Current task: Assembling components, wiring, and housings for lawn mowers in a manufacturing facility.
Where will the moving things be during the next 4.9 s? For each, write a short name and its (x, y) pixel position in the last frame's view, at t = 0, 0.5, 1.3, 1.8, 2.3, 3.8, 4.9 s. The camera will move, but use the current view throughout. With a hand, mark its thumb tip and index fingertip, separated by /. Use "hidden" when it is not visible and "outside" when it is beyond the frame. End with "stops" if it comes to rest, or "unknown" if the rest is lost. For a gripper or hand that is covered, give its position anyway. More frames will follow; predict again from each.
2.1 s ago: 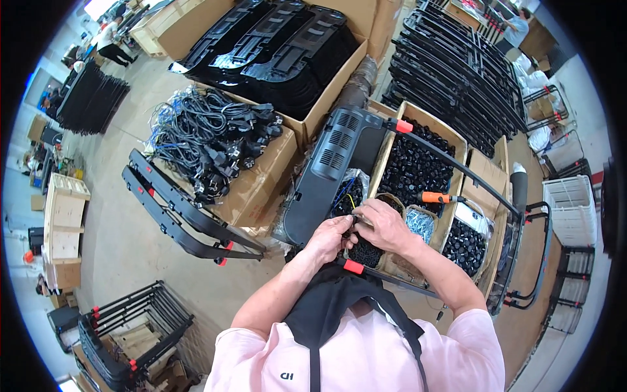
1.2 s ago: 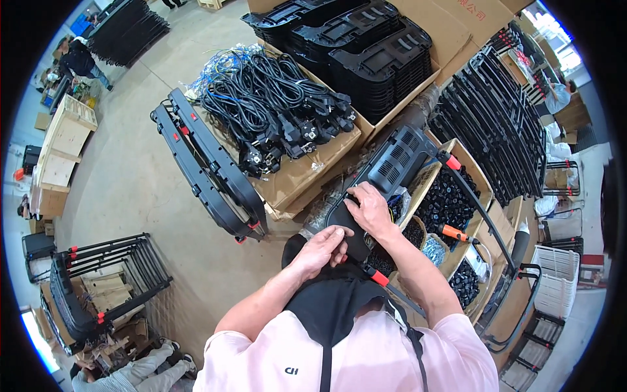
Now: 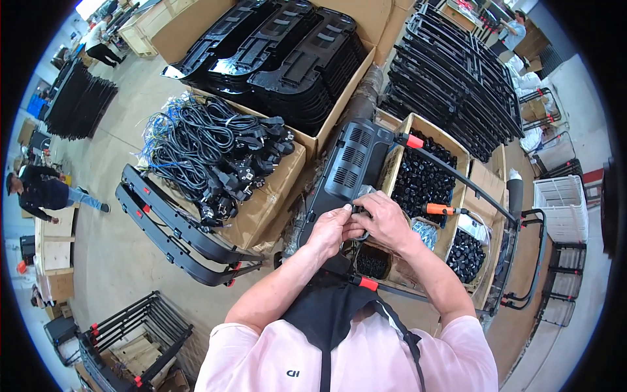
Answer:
orange pneumatic screwdriver: (441, 210) (441, 210) (441, 210) (441, 210) (441, 210) (431, 196) (435, 195)
handful of small black screws: hidden hidden hidden hidden (377, 227) (389, 238) (368, 200)
left hand: (348, 205)/(356, 213) (339, 222)/(352, 226) (347, 231)/(355, 233) (372, 232)/(379, 236) (380, 227)/(384, 231) (390, 223)/(398, 226) (364, 180)/(374, 184)
right hand: (360, 215)/(360, 204) (346, 148)/(347, 140) (373, 163)/(372, 157) (390, 231)/(383, 223) (383, 230)/(380, 227) (420, 195)/(429, 190) (416, 198)/(425, 179)

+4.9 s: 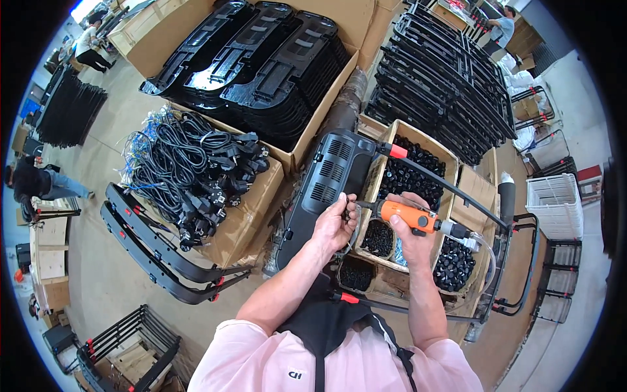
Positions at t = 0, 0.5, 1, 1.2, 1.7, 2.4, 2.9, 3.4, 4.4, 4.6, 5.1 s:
orange pneumatic screwdriver: (411, 217) (394, 194) (374, 164) (360, 143) (346, 136) (331, 125) (334, 125) (352, 165) (338, 151) (329, 146) (335, 167)
handful of small black screws: (346, 215) (337, 207) (344, 203) (343, 212) (337, 216) (331, 213) (329, 201) (326, 191) (335, 236) (330, 243) (311, 256)
left hand: (341, 194)/(352, 198) (334, 185)/(344, 187) (335, 185)/(349, 188) (339, 193)/(351, 196) (339, 196)/(348, 194) (329, 193)/(339, 194) (321, 181)/(332, 182) (314, 173)/(325, 173) (336, 214)/(347, 221) (331, 223)/(340, 230) (309, 235)/(320, 237)
right hand: (393, 217)/(404, 194) (384, 198)/(395, 180) (364, 169)/(378, 151) (350, 149)/(362, 133) (338, 142)/(348, 124) (325, 136)/(332, 122) (328, 139)/(335, 122) (346, 174)/(357, 149) (332, 158)/(342, 138) (324, 155)/(331, 141) (328, 175)/(337, 150)

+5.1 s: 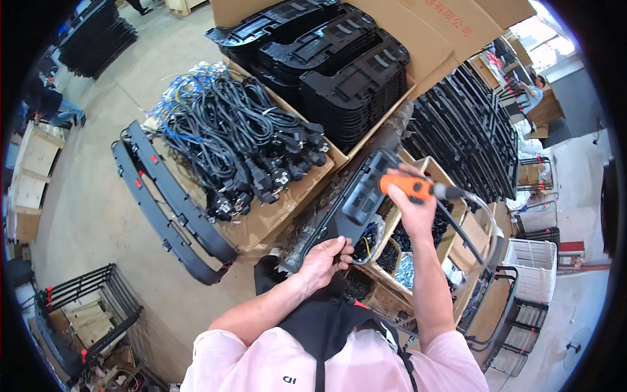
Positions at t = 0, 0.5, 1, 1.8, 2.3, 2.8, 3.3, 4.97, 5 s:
orange pneumatic screwdriver: (409, 186) (402, 256) (395, 260) (380, 239) (366, 231) (387, 245) (384, 259) (433, 305) (437, 315)
handful of small black screws: (337, 259) (336, 256) (334, 259) (344, 268) (343, 271) (327, 268) (326, 259) hidden hidden
left hand: (341, 239)/(350, 243) (333, 234)/(343, 238) (328, 241)/(338, 238) (342, 252)/(353, 254) (344, 254)/(354, 258) (322, 246)/(336, 247) (319, 241)/(333, 242) (355, 252)/(367, 255) (361, 250)/(373, 254)
right hand: (390, 190)/(400, 170) (385, 259)/(396, 236) (377, 264)/(389, 239) (360, 242)/(372, 219) (349, 237)/(354, 219) (366, 250)/(377, 223) (366, 264)/(377, 237) (418, 304)/(436, 287) (425, 314)/(441, 299)

